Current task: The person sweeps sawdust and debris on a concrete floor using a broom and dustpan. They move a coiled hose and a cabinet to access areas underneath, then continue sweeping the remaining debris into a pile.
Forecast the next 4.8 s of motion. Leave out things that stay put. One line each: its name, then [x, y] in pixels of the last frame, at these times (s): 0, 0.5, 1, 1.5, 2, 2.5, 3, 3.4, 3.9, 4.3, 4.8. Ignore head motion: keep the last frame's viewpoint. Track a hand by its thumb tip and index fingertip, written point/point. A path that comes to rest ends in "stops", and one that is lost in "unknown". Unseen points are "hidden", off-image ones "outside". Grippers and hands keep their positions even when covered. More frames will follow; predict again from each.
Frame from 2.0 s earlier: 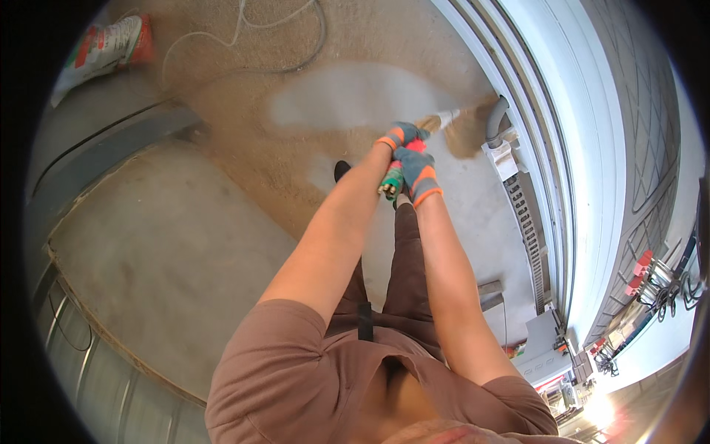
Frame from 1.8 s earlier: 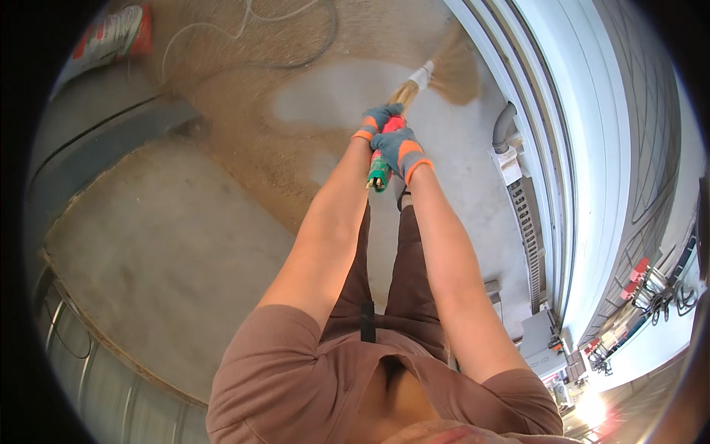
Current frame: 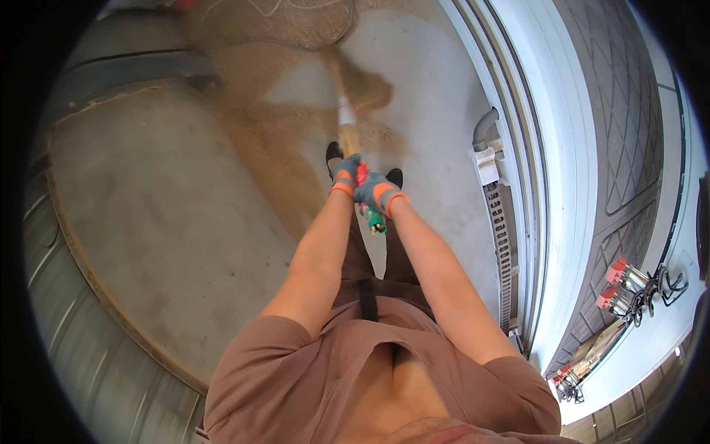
straw broom with red and green handle: [348, 135] [361, 173] [351, 191] [257, 196] [267, 219] [325, 294] [321, 264] [266, 206] [229, 125] [243, 172] [290, 177]
left hand: [358, 152]/[360, 156] [390, 212]/[384, 209] [368, 212]/[364, 209] [286, 196]/[284, 198] [306, 215]/[307, 218] [356, 259]/[362, 259] [330, 254]/[334, 252] [283, 187]/[286, 190] [271, 112]/[267, 122] [287, 148]/[287, 160] [315, 163]/[319, 165]
right hand: [356, 194]/[362, 192] [381, 267]/[388, 244] [348, 249]/[346, 246] [279, 246]/[282, 241] [306, 280]/[311, 272] [352, 309]/[356, 295] [330, 276]/[335, 267] [277, 217]/[281, 210] [242, 143]/[246, 140] [273, 171]/[281, 166] [311, 183]/[315, 170]

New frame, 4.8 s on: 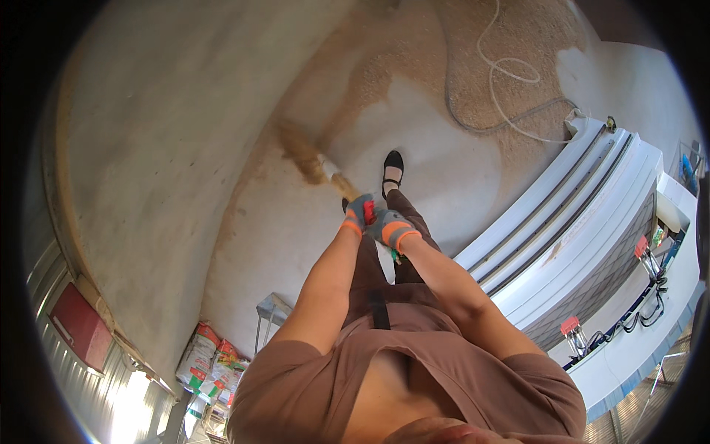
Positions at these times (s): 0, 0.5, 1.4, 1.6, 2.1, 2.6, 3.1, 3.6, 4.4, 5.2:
straw broom with red and green handle: [344, 185] [400, 126] [345, 181] [319, 209] [335, 166] [342, 207] [260, 227] [235, 299] [289, 334] [345, 312]
long-handled metal dustpan: [273, 311] [273, 311] [273, 311] [273, 311] [273, 311] [273, 311] [273, 311] [275, 318] [269, 317] [228, 246]
left hand: [364, 197]/[364, 202] [423, 150]/[421, 153] [387, 211]/[380, 205] [374, 221]/[374, 224] [270, 274]/[274, 260] [285, 340]/[288, 339] [255, 361]/[258, 361] [255, 360]/[264, 356] [249, 348]/[250, 349] [200, 298]/[201, 302]
right hand: [363, 230]/[370, 220] [407, 188]/[416, 181] [386, 213]/[405, 216] [345, 181]/[367, 179] [317, 152]/[319, 158] [348, 222]/[359, 219] [266, 233]/[273, 244] [244, 312]/[248, 299] [295, 348]/[301, 336] [338, 329]/[352, 316]

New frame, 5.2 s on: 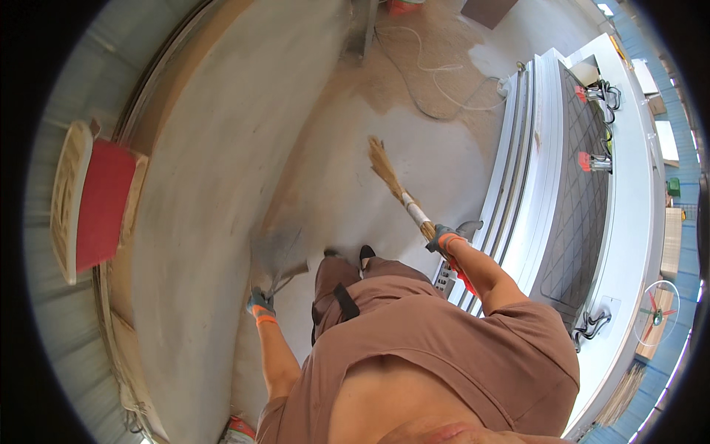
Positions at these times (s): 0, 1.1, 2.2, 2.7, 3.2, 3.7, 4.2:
straw broom with red and green handle: [426, 228] [462, 196] [459, 161] [432, 190] [426, 186] [418, 189] [444, 177]
long-handled metal dustpan: [278, 255] [313, 137] [314, 124] stops
bunch of clear and gray hoses: [433, 80] [433, 80] [433, 80] [409, 68] [394, 88] [394, 86] [426, 32]
left hand: [256, 287]/[256, 292] [293, 129]/[291, 136] [399, 70]/[397, 68] [411, 70]/[414, 67] [393, 83]/[392, 85] [392, 80]/[393, 82] [423, 35]/[421, 33]
right hand: [427, 250]/[433, 234] [454, 209]/[463, 210] [454, 158]/[465, 171] [425, 182]/[436, 199] [419, 176]/[430, 195] [409, 180]/[422, 196] [437, 179]/[456, 181]

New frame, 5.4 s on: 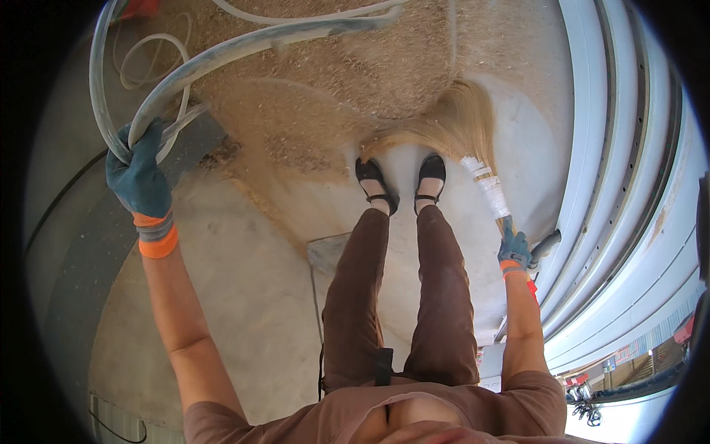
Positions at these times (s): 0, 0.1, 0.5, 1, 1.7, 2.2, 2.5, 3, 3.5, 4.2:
straw broom with red and green handle: [504, 223] [502, 215] [411, 49] outside [448, 238] [428, 276] [419, 271] [424, 270] [428, 264] [400, 204]
bunch of clear and gray hoses: [161, 100] [157, 101] [132, 128] [84, 169] [111, 230] [194, 205] [219, 209] [219, 201] [204, 198] [200, 224]
left hand: [149, 133]/[148, 122] [150, 132]/[149, 122] [136, 150]/[134, 139] [110, 167]/[105, 152] [149, 170]/[150, 169] [221, 168]/[209, 160] [244, 172]/[231, 166] [241, 170]/[228, 166] [224, 168]/[212, 162] [226, 178]/[221, 185]
right hand: [508, 244]/[509, 219] [507, 235]/[507, 208] [409, 48]/[428, 64] [325, 17]/outside [456, 262]/[454, 233] [434, 298]/[442, 270] [423, 298]/[433, 281] [427, 299]/[440, 277] [430, 290]/[438, 267] [405, 229]/[413, 206]

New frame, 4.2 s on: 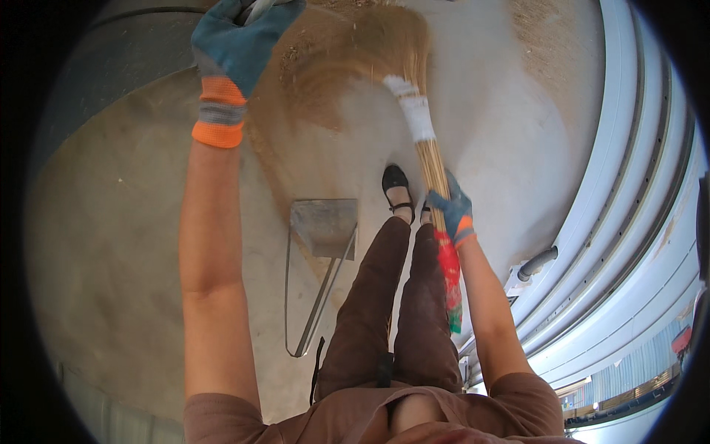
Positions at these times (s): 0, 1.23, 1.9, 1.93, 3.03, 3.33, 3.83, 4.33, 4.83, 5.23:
straw broom with red and green handle: [430, 163] [421, 229] [382, 216] [382, 208] [386, 201] [399, 185] [368, 182] [430, 164] [417, 164] [430, 164]
bunch of clear and gray hoses: [264, 7] [335, 30] [352, 119] [356, 118] [354, 98] [359, 96] [361, 97] [363, 96] [339, 110] [332, 92]
left hand: [299, 13]/[287, 18] [342, 40]/[321, 34] [354, 119]/[338, 113] [358, 119]/[342, 112] [362, 103]/[343, 95] [363, 100]/[344, 94] [363, 105]/[348, 92] [362, 107]/[340, 100] [345, 124]/[311, 93] [331, 102]/[307, 78]
right hand: [432, 190]/[441, 170] [429, 276]/[444, 234] [383, 250]/[399, 227] [381, 241]/[397, 218] [385, 239]/[404, 209] [394, 227]/[410, 195] [365, 198]/[376, 167] [433, 212]/[452, 171] [412, 200]/[432, 173] [428, 208]/[448, 175]

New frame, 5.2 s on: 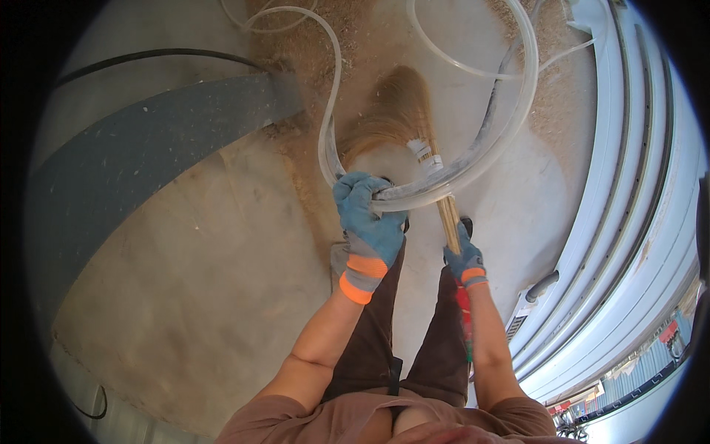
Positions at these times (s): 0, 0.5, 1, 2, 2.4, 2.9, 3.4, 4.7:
straw broom with red and green handle: [448, 215] [421, 177] [401, 66] [409, 98] [441, 209] [443, 178] [399, 33] [448, 110]
bunch of clear and gray hoses: [399, 199] [387, 197] [384, 184] [390, 184] [394, 184] [441, 230] [427, 204] [400, 182]
left hand: [398, 203]/[385, 189] [396, 198]/[383, 183] [388, 187]/[375, 172] [395, 189]/[382, 171] [393, 190]/[380, 172] [429, 225]/[417, 206] [421, 198]/[403, 181] [399, 186]/[376, 169]
right hand: [447, 250]/[462, 224] [422, 209]/[438, 189] [394, 96]/[415, 76] [401, 137]/[424, 112] [436, 240]/[458, 208] [454, 219]/[460, 189] [393, 67]/[420, 45] [448, 166]/[470, 126]

